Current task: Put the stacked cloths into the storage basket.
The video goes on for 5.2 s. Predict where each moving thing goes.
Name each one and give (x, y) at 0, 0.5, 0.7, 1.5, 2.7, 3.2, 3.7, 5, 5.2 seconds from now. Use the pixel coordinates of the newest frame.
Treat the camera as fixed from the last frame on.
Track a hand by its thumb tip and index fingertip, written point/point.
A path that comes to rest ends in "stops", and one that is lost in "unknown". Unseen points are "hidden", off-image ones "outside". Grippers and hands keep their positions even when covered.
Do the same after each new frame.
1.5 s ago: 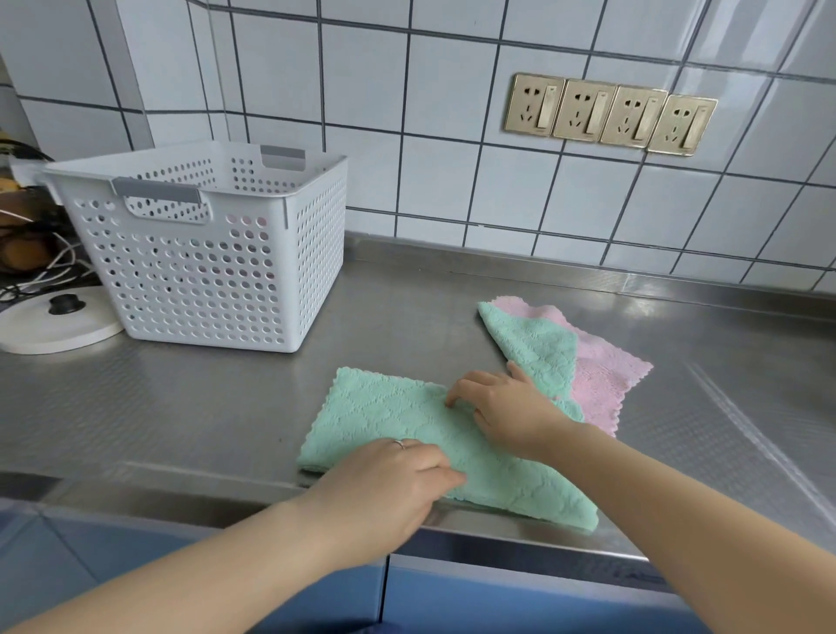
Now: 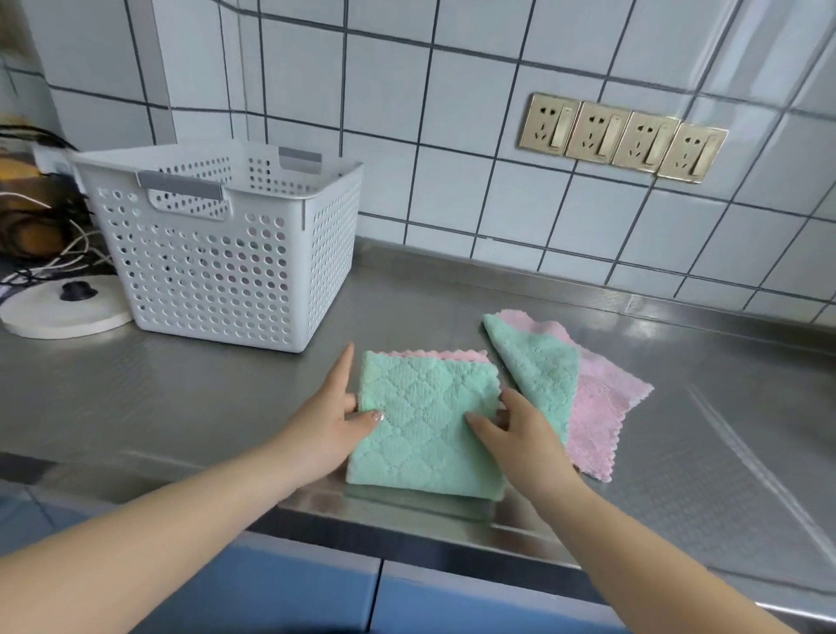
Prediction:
green and pink cloth: (427, 424) (428, 439) (430, 438) (430, 431) (430, 433) (396, 419) (231, 411) (250, 393) (250, 393)
green and pink cloth: (568, 383) (568, 383) (568, 383) (568, 383) (568, 383) (568, 383) (568, 383) (589, 365) (573, 343)
left hand: (382, 407)/(354, 335) (386, 411)/(397, 389) (389, 413)/(406, 396) (387, 366)/(378, 370) (398, 395)/(388, 363) (357, 388)/(368, 372) (200, 387)/(215, 359) (544, 416)/(542, 408) (614, 417)/(639, 381)
right hand: (467, 411)/(474, 408) (469, 408)/(480, 381) (478, 401)/(471, 385) (492, 389)/(464, 380) (458, 425)/(484, 382) (437, 423)/(430, 400) (290, 422)/(297, 394) (629, 416)/(625, 409) (649, 402)/(633, 384)

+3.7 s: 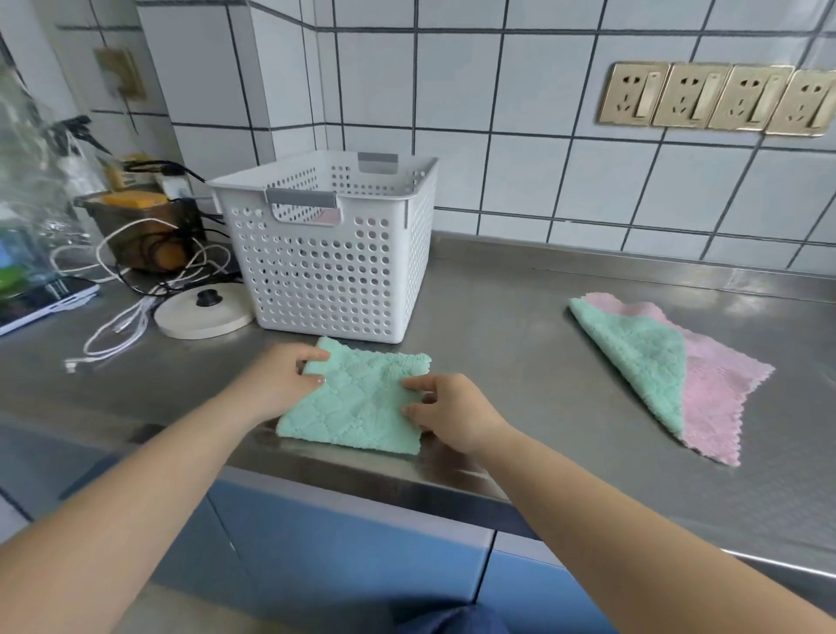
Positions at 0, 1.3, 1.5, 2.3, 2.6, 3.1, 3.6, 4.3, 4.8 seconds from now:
green and pink cloth: (358, 397) (389, 384) stops
green and pink cloth: (674, 369) (688, 350) (672, 327) (745, 268) (695, 202) (631, 419) (608, 426) (614, 427) (608, 425)
left hand: (322, 378)/(330, 352) (655, 400)/(649, 392) (743, 400)/(771, 360) (687, 167)/(639, 171) (594, 87)/(566, 107) (507, 382)/(494, 394) (510, 357)/(489, 363) (561, 363)/(561, 339) (616, 421)/(565, 364)
right hand: (404, 408)/(404, 383) (759, 398)/(752, 392) (787, 383)/(765, 364) outside outside (788, 413)/(790, 420) (734, 398)/(732, 403) (682, 372)/(678, 360) (629, 414)/(612, 374)

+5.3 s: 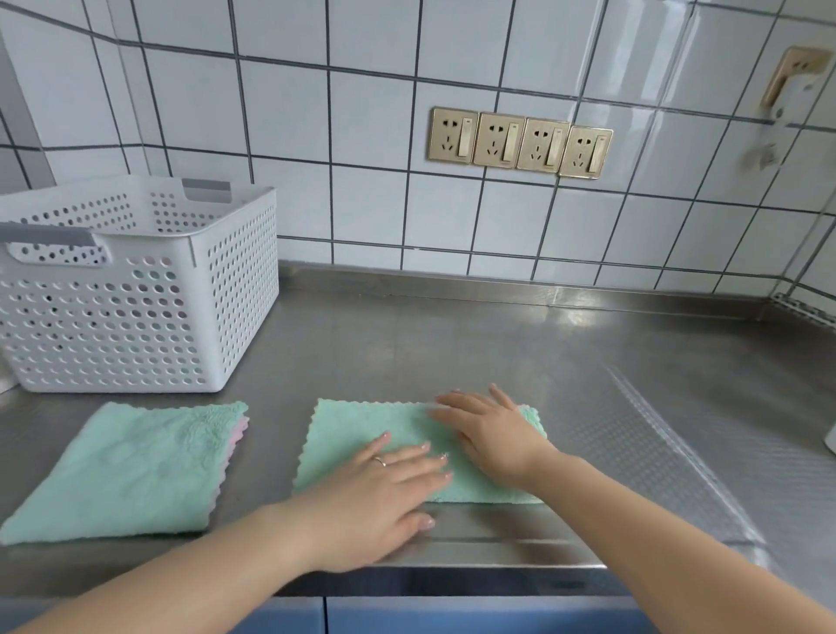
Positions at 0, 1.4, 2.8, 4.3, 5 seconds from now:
green and pink cloth: (415, 444) (462, 440) (442, 442) (138, 454) (139, 468)
left hand: (437, 509)/(453, 458) (416, 453)/(423, 440) (428, 437)/(416, 391) (83, 443)/(102, 388) (127, 419)/(149, 372)
right hand: (461, 425)/(426, 402) (512, 443)/(542, 478) (447, 433)/(466, 395) (201, 445)/(189, 405) (160, 427)/(155, 389)

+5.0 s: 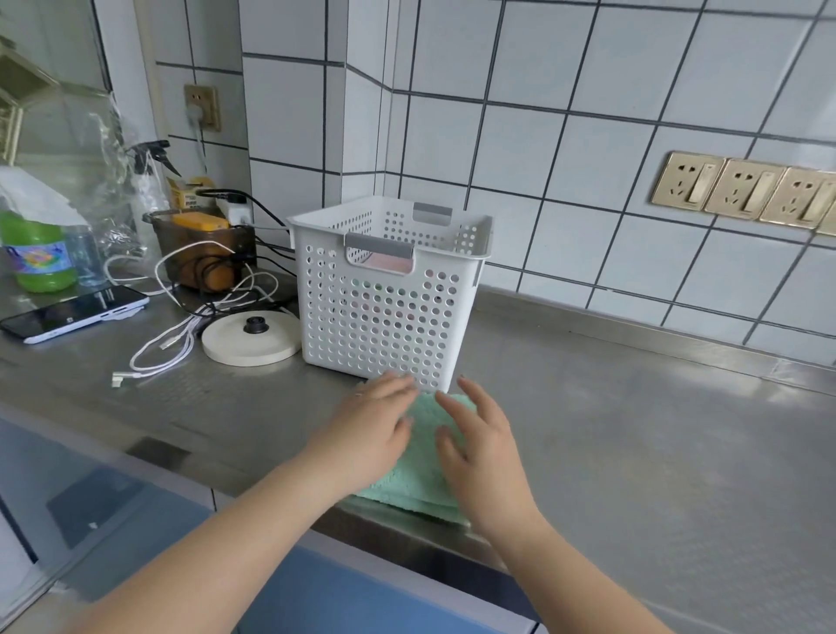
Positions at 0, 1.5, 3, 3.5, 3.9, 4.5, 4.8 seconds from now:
green and pink cloth: (421, 455) (627, 386) (414, 227) (402, 251) (404, 250) (408, 260) (408, 260)
left hand: (408, 408)/(420, 371) (580, 379)/(586, 351) (398, 212)/(397, 214) (387, 243)/(390, 245) (400, 247)/(401, 238) (408, 215)/(410, 215) (408, 163)/(413, 165)
right hand: (442, 423)/(433, 388) (657, 392)/(655, 363) (435, 222)/(433, 231) (419, 244)/(425, 250) (411, 234)/(419, 248) (438, 208)/(442, 211) (462, 181)/(459, 180)

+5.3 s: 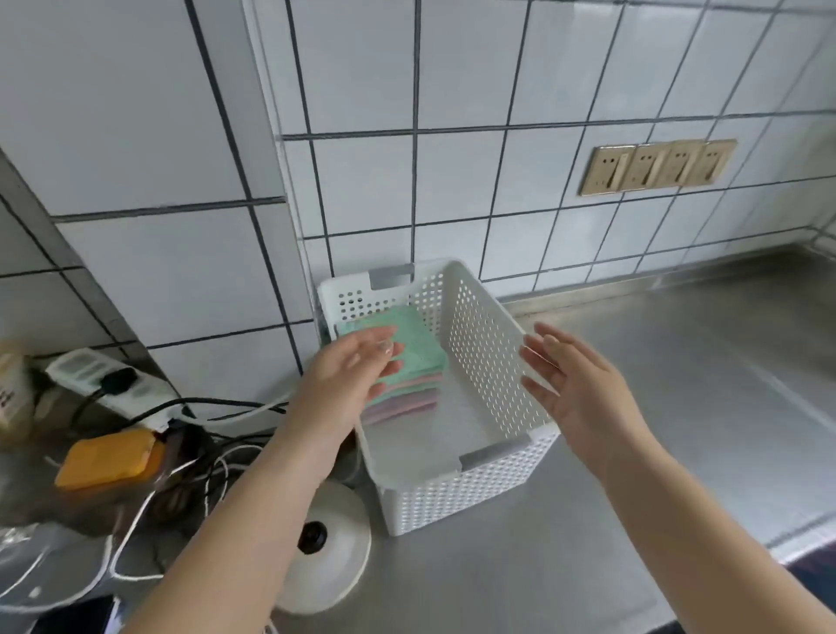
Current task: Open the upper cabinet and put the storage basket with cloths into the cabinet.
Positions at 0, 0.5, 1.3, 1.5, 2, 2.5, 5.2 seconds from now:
left hand: (386, 340)/(399, 326) (570, 472)/(592, 466) unknown
right hand: (541, 340)/(530, 326) (708, 543)/(704, 514) unknown

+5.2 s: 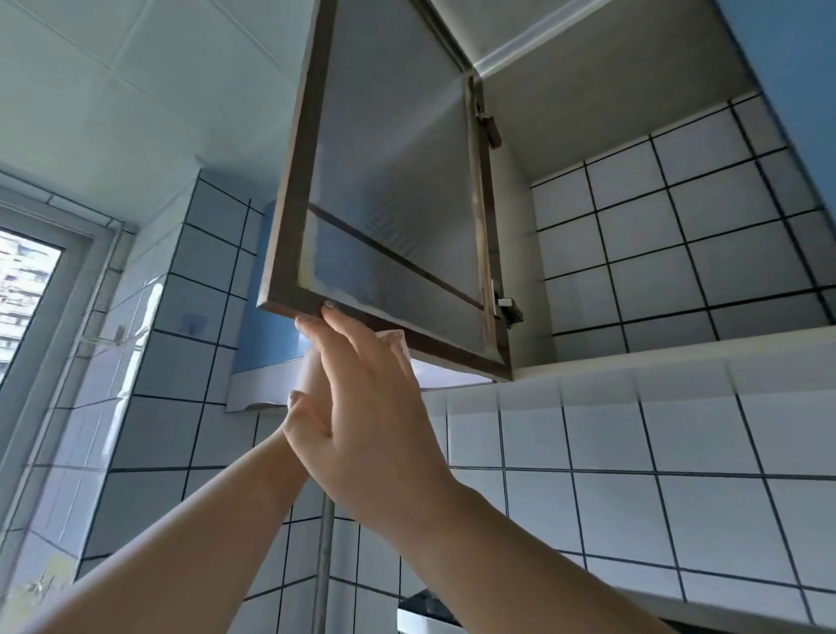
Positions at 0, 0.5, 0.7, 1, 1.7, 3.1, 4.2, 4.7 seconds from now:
blue cabinet door: (395, 183) (386, 203) (399, 196) (399, 196) (399, 196) hidden hidden hidden
right hand: (293, 391)/(292, 313) (285, 408)/(283, 355) (313, 406)/(307, 345) (412, 480)/(410, 398) unknown

